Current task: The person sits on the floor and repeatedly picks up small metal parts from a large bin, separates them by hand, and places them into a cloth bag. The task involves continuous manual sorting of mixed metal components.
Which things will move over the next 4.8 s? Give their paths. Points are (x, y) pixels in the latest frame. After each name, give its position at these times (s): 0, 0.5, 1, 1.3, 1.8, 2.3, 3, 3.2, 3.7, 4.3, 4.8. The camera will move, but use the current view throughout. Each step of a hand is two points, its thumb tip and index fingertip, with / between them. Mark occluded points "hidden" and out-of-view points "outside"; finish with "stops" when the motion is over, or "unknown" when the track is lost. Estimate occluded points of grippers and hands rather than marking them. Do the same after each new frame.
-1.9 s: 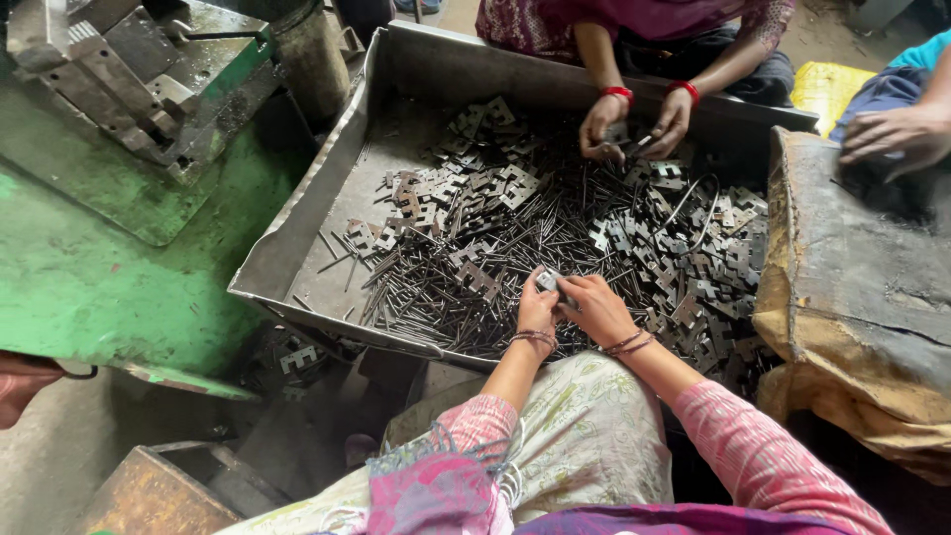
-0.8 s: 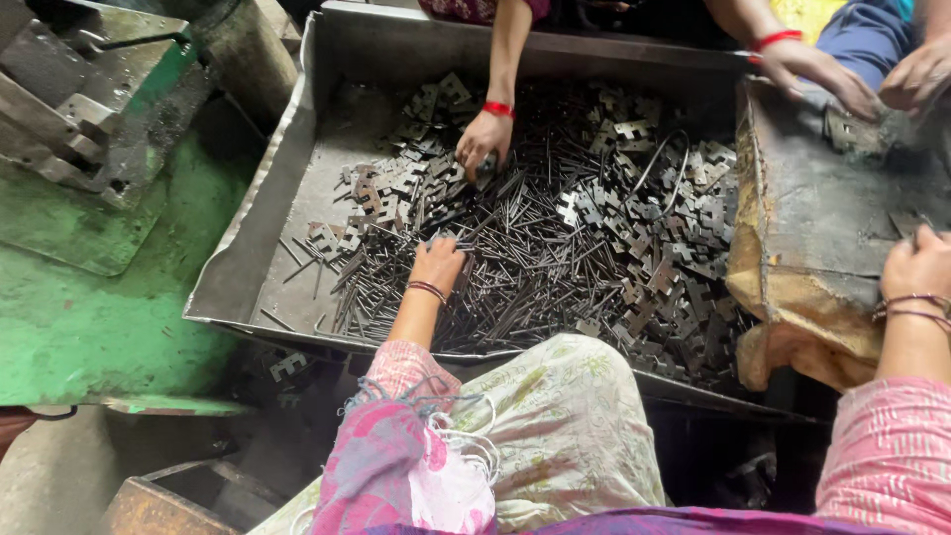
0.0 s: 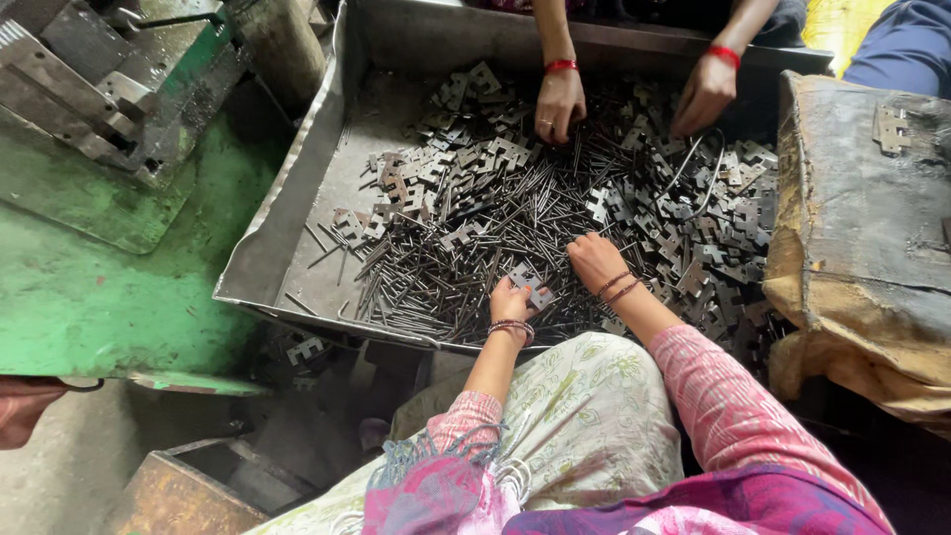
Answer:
notched metal hinge plate: (530, 285) (523, 275) (513, 271) (528, 279) (537, 281) (541, 285) (548, 287) (540, 275) (610, 222) hidden hidden
notched metal hinge plate: hidden hidden hidden hidden (690, 265) (551, 279) (557, 273) (551, 279) (618, 222) hidden hidden
left hand: (527, 292)/(526, 276) (530, 284)/(529, 274) (522, 282)/(521, 270) (522, 284)/(525, 272) (534, 285)/(536, 273) (531, 281)/(540, 274) (534, 282)/(547, 276) (538, 278)/(547, 271) (617, 235)/(622, 231) (475, 238)/(473, 234) (468, 237)/(472, 236)
right hand: (577, 257)/(577, 256) (541, 275)/(536, 264) (533, 275)/(529, 261) (597, 258)/(595, 242) (672, 285)/(677, 282) (557, 284)/(549, 287) (564, 269)/(539, 250) (551, 290)/(550, 260) (624, 256)/(625, 219) outside (713, 238)/(700, 231)

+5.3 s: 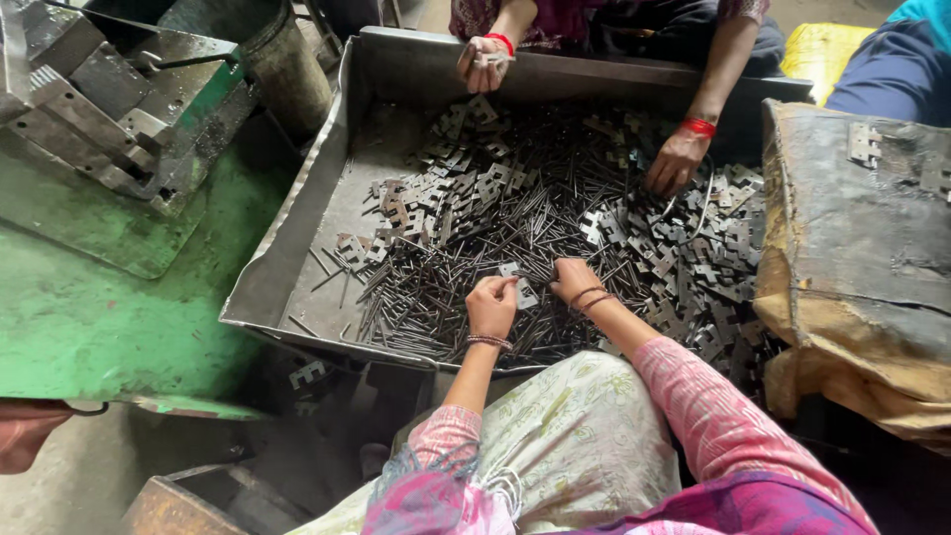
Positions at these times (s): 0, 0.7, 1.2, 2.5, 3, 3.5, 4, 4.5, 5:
notched metal hinge plate: (517, 285) (538, 296) (541, 302) (539, 299) (537, 296) (542, 299) (537, 297) stops
notched metal hinge plate: hidden hidden (652, 256) (553, 305) (548, 303) (554, 302) (547, 303) stops
left hand: (510, 284)/(513, 280) (535, 298)/(532, 287) (539, 302)/(538, 293) (534, 303)/(540, 294) (538, 302)/(544, 289) (533, 298)/(540, 286) stops
right hand: (554, 283)/(558, 276) (582, 284)/(585, 278) (662, 269)/(656, 260) (540, 326)/(551, 285) (543, 317)/(543, 276) (567, 307)/(562, 293) (562, 313)/(555, 297) (534, 327)/(548, 301) (542, 324)/(544, 296)

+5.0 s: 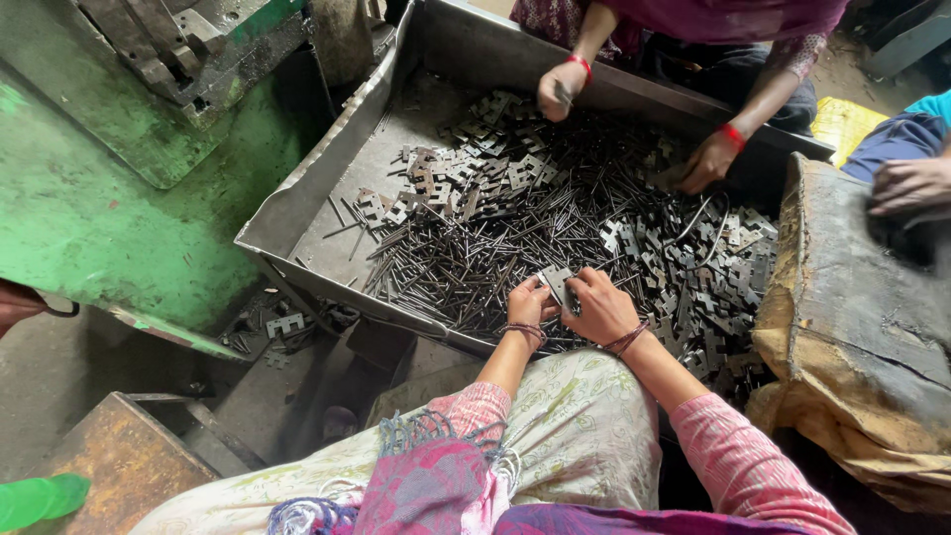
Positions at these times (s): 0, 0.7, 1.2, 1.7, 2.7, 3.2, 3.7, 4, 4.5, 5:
notched metal hinge plate: (553, 282) (566, 274) (837, 267) hidden hidden hidden hidden hidden hidden hidden
notched metal hinge plate: hidden hidden hidden hidden hidden (584, 270) (577, 268) (593, 242) (546, 284) (539, 279)
notched metal hinge plate: hidden hidden hidden hidden hidden hidden hidden hidden (670, 301) (560, 262)
left hand: (547, 285)/(554, 273) (567, 281)/(570, 266) (646, 263)/(643, 243) (411, 203)/(409, 194) (573, 253)/(580, 251) (562, 265)/(573, 263) (564, 264)/(568, 263) (578, 249)/(580, 242) (550, 279)/(548, 272) (541, 274)/(547, 272)
right hand: (564, 311)/(570, 285) (572, 300)/(584, 262) (812, 276)/(824, 256) (820, 320)/(834, 294) (678, 368)/(680, 341) (677, 363)/(681, 342) (675, 327)/(678, 307) (676, 328)/(677, 313) (668, 307)/(669, 303) (561, 259)/(568, 261)

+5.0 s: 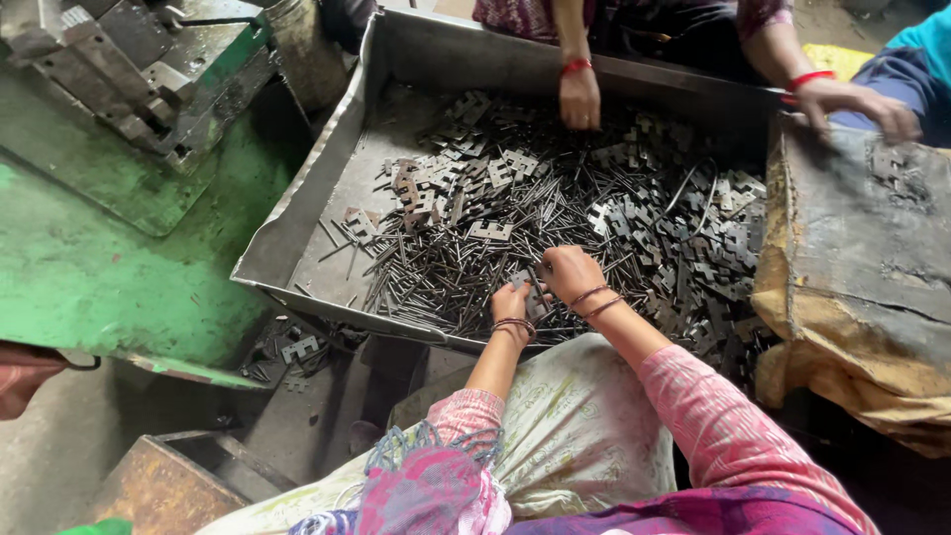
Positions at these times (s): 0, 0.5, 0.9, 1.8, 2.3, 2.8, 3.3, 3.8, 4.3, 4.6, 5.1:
notched metal hinge plate: (525, 288) (532, 298) (514, 281) (556, 270) (838, 239) (872, 254) (914, 272) (914, 272) (914, 272) (914, 272) hidden
notched metal hinge plate: (541, 270) (534, 272) (544, 273) (563, 275) hidden hidden hidden hidden hidden hidden hidden
notched metal hinge plate: (490, 230) (490, 230) (490, 230) (490, 230) (490, 230) (493, 234) (479, 247) (539, 271) (543, 282) stops
notched metal hinge plate: hidden hidden hidden hidden hidden hidden hidden hidden hidden (685, 274) (609, 268)
left hand: (528, 283)/(534, 279) (516, 279)/(529, 280) (507, 275)/(529, 283) (553, 267)/(562, 273) (546, 239)/(543, 229) (498, 240)/(485, 233) (480, 251)/(460, 229) (531, 259)/(533, 253) (530, 271)/(534, 265) stops
right hand: (541, 267)/(548, 268) (547, 266)/(541, 261) (529, 311)/(528, 305) (563, 283)/(565, 258) (828, 248)/(841, 238) (835, 258)/(854, 233) (557, 272)/(557, 266) (559, 267)/(558, 258) (594, 267)/(595, 255) (679, 278)/(691, 277) (619, 276)/(618, 268)

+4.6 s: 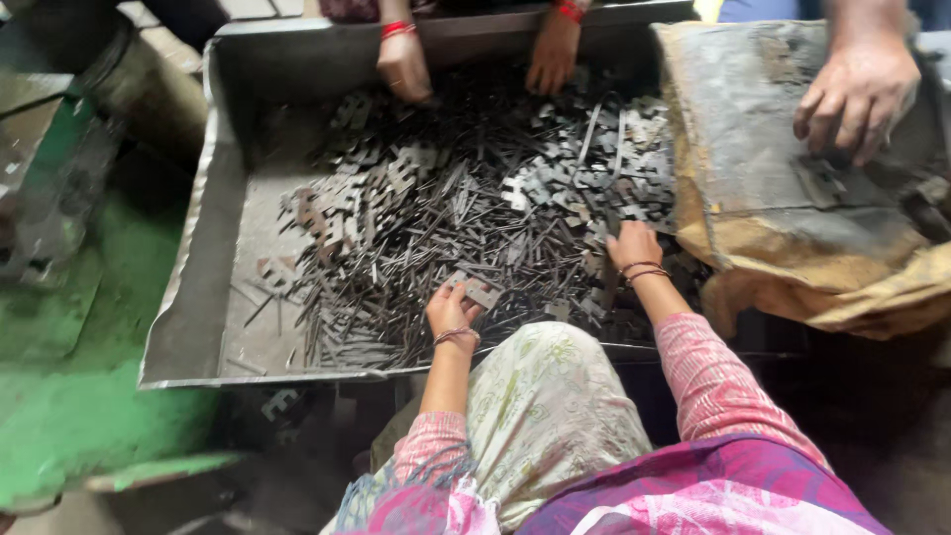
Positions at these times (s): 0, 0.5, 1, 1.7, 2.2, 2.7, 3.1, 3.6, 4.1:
notched metal hinge plate: (474, 290) (479, 283) (464, 278) (462, 275) (461, 271) (624, 159) (793, 146) hidden hidden
notched metal hinge plate: (614, 227) (533, 251) (464, 282) (467, 280) (466, 276) hidden hidden hidden hidden
notched metal hinge plate: hidden hidden hidden hidden hidden hidden (370, 221) (382, 228) (437, 265)
left hand: (460, 284)/(463, 276) (462, 283)/(466, 274) (463, 284)/(465, 274) (451, 283)/(452, 271) (462, 271)/(455, 257) (515, 221)/(501, 200) (370, 240)/(369, 225) (381, 245)/(379, 231) (447, 278)/(444, 262)
right hand: (608, 233)/(620, 228) (544, 257)/(543, 248) (478, 290)/(475, 283) (473, 301)/(460, 264) (486, 290)/(464, 259) (640, 176)/(623, 172) (784, 162)/(795, 147) (561, 270)/(552, 247) (485, 267)/(488, 259)

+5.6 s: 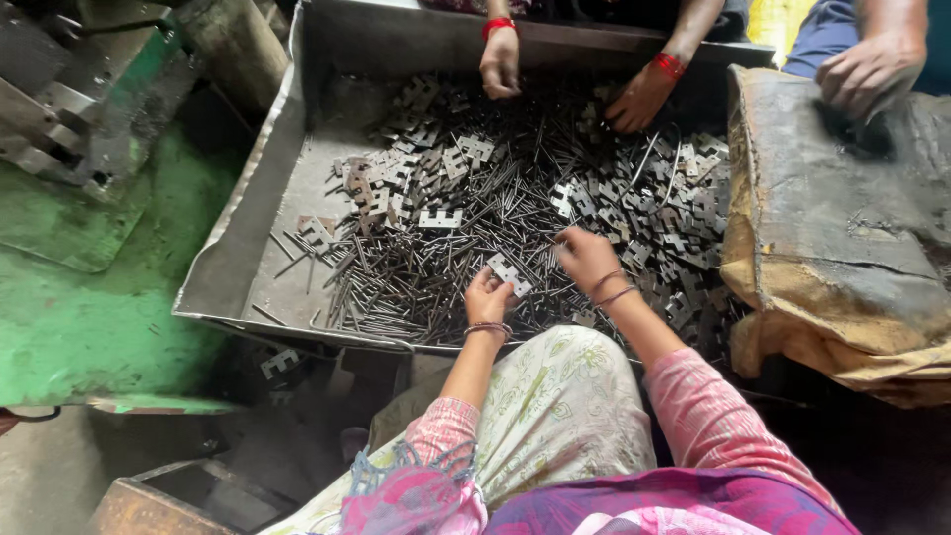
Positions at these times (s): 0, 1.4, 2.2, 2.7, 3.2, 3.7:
notched metal hinge plate: (508, 273) (504, 272) (509, 270) (677, 200) (874, 213) (831, 214)
left hand: (511, 285)/(498, 264) (514, 288)/(510, 264) (520, 279)/(512, 261) (602, 252)/(600, 225) (436, 233)/(436, 221) (433, 215)/(428, 220)
right hand: (560, 250)/(562, 240) (516, 262)/(516, 254) (524, 288)/(517, 255) (691, 221)/(685, 202) (861, 211)/(888, 192) (502, 244)/(493, 228)

